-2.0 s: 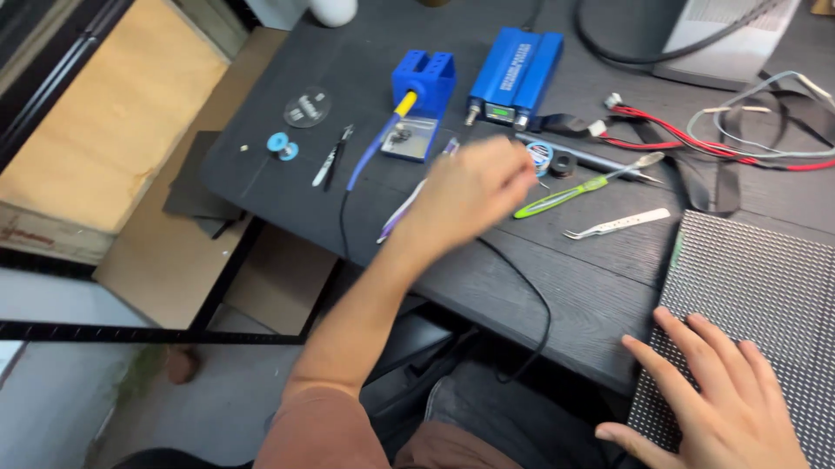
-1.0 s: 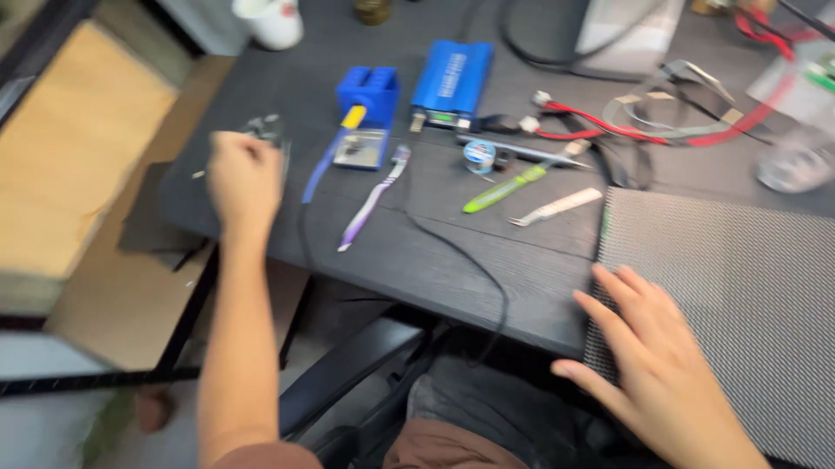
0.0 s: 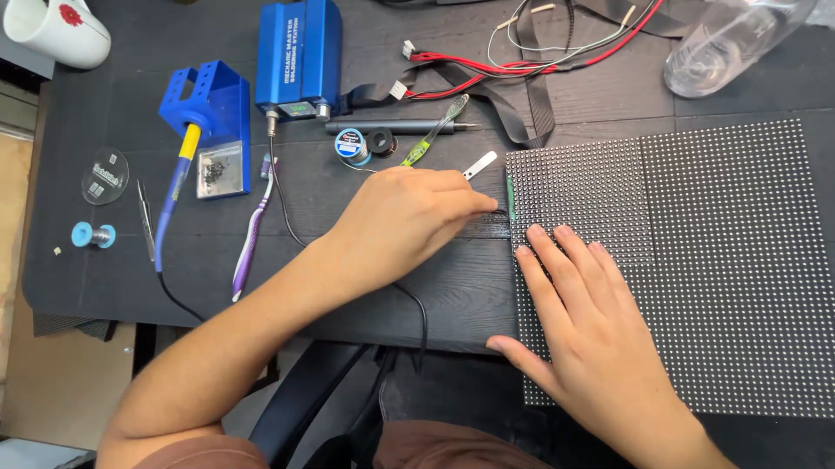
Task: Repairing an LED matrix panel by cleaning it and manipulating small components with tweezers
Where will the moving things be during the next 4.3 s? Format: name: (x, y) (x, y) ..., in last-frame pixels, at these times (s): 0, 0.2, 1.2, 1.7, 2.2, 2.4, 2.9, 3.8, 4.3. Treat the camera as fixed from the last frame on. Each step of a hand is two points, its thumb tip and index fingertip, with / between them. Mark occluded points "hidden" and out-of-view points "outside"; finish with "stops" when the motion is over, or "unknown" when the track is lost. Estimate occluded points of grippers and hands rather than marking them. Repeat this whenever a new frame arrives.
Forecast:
black tweezers: (497, 211) (499, 205) (490, 208) (487, 204) (451, 153) (502, 136) (529, 156) hidden hidden
left hand: (472, 211)/(490, 208) (473, 205)/(494, 200) (467, 210)/(482, 204) (461, 206)/(478, 199) (430, 149)/(462, 145) (449, 228)/(499, 125) (539, 184)/(508, 171) (545, 200)/(632, 160) (542, 206)/(573, 183)

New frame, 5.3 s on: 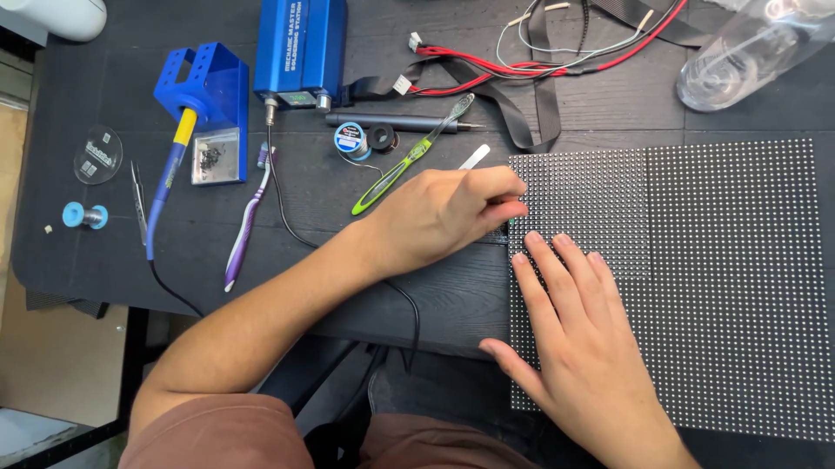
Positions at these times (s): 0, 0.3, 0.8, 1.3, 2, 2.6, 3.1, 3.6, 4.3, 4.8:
black tweezers: hidden (529, 169) hidden hidden hidden (534, 167) hidden hidden (490, 173) hidden
left hand: (513, 213)/(508, 185) (536, 188)/(549, 154) (549, 202)/(568, 168) (553, 217)/(606, 189) (516, 203)/(510, 167) (544, 191)/(564, 145) (537, 213)/(592, 176) (548, 207)/(569, 174) (511, 193)/(518, 147) (539, 195)/(563, 148)

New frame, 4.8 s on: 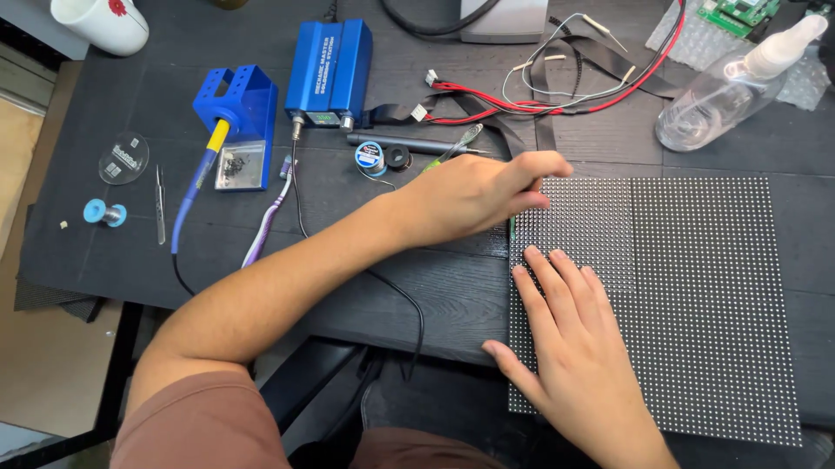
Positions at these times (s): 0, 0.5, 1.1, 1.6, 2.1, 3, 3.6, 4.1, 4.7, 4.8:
black tweezers: hidden hidden hidden (533, 175) hidden hidden hidden hidden (500, 176) (500, 177)
left hand: (542, 207)/(563, 166) (549, 216)/(572, 188) (507, 208)/(505, 169) (540, 202)/(565, 152) (542, 213)/(579, 171) (505, 202)/(501, 169) (541, 205)/(562, 166) (534, 205)/(589, 186) (516, 192)/(520, 156) (516, 193)/(518, 159)

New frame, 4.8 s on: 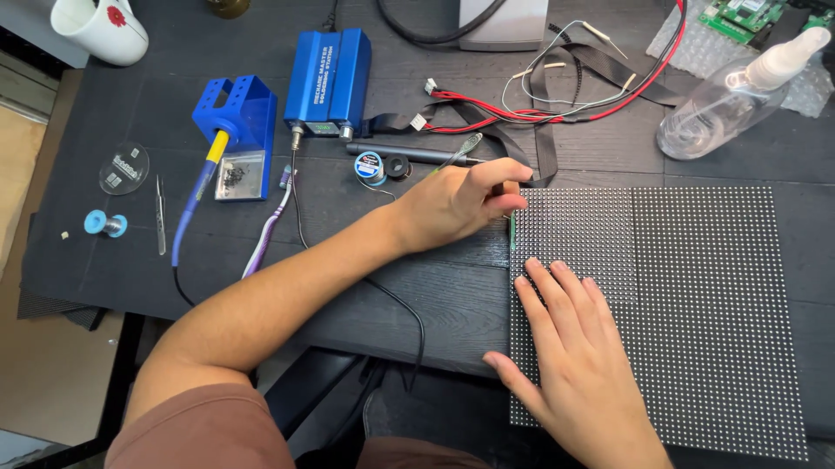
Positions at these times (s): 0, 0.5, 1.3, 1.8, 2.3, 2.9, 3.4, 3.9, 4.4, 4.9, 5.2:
black tweezers: (498, 189) hidden hidden hidden (508, 185) (495, 182) (499, 171) hidden hidden hidden hidden
left hand: (515, 204)/(517, 171) (550, 207)/(575, 169) (550, 202)/(576, 170) (555, 210)/(578, 182) (525, 201)/(532, 166) (515, 200)/(519, 152) (516, 190)/(524, 139) (534, 205)/(563, 163) (538, 210)/(555, 169) (510, 201)/(511, 165) (517, 199)/(516, 157)

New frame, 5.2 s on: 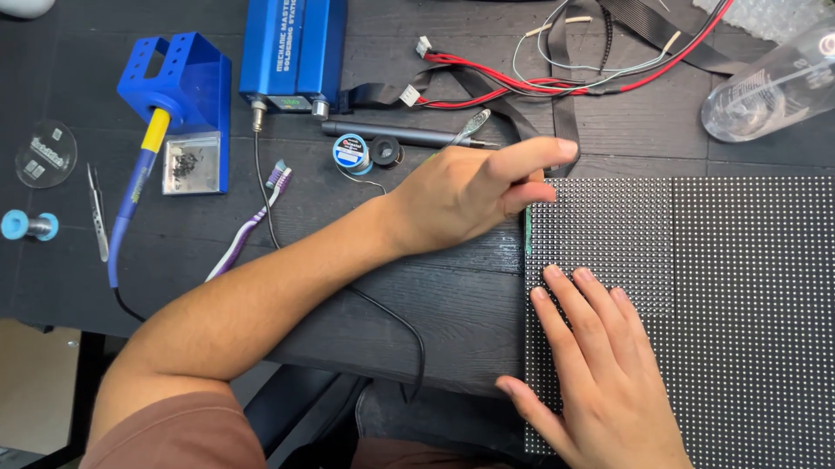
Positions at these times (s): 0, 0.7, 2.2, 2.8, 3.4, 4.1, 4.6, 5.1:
black tweezers: hidden (514, 137) hidden (505, 161) (531, 163) (554, 172) (498, 169) (489, 174)
left hand: (547, 198)/(554, 148) (553, 158)/(556, 74) (566, 186)/(580, 163) (533, 176)/(539, 150) (551, 186)/(570, 151) (570, 198)/(593, 167) (526, 182)/(529, 162) (519, 187)/(518, 168)

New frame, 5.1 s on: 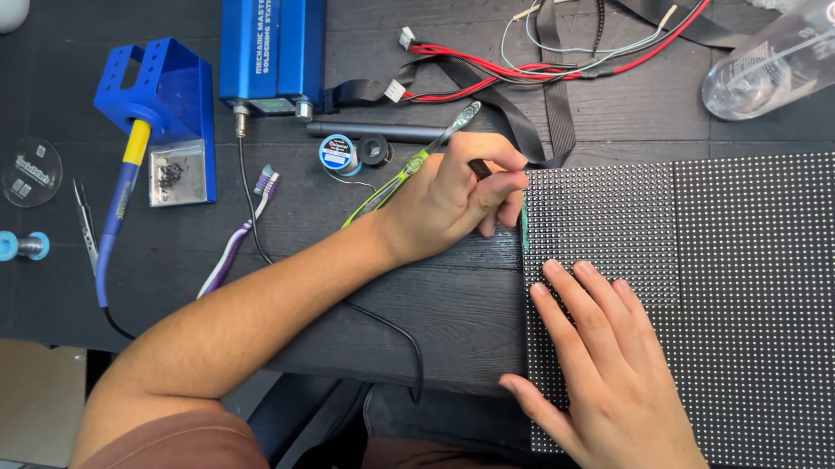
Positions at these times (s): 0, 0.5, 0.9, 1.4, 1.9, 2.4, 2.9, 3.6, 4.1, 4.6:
black tweezers: (480, 171) (487, 160) (507, 179) (486, 178) (478, 176) (492, 190) (493, 196) (474, 185) (478, 196) (494, 204)
left hand: (512, 184)/(510, 163) (513, 174)/(517, 159) (531, 197)/(541, 171) (515, 192)/(513, 175) (507, 189)/(502, 177) (515, 203)/(518, 193) (517, 208)/(521, 194) (514, 193)/(507, 218) (510, 207)/(503, 199) (521, 217)/(517, 201)

